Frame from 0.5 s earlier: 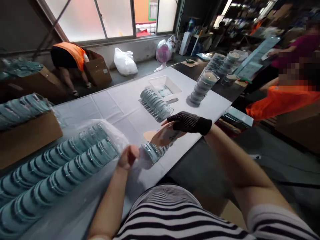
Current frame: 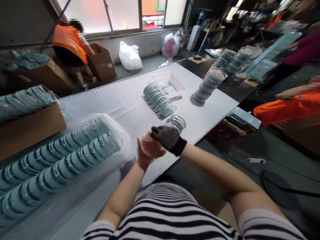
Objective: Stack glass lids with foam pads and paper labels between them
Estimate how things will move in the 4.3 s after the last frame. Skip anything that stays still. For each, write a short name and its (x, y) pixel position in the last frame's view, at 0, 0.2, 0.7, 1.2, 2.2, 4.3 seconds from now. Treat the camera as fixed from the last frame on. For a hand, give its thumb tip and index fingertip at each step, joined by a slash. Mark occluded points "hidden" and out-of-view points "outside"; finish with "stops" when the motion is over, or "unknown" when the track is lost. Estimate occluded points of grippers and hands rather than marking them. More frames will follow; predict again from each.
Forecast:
tan round foam pads: (151, 145) (150, 149) (166, 147) (164, 157) hidden hidden
stack of glass lids with pads: (170, 130) (170, 130) (170, 130) (170, 130) (171, 134) (165, 137)
left hand: (139, 137)/(154, 134) (141, 139)/(151, 136) (155, 143)/(156, 143) (160, 163)/(158, 158) (160, 162)/(159, 151) (158, 131)/(157, 129)
right hand: (154, 135)/(150, 134) (154, 161)/(151, 145) (173, 154)/(170, 145) (169, 164)/(166, 154) unknown

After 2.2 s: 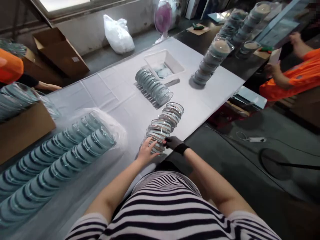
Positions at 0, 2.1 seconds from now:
stack of glass lids with pads: (164, 127) (157, 130)
left hand: (157, 153)/(156, 142) (153, 121)/(153, 119)

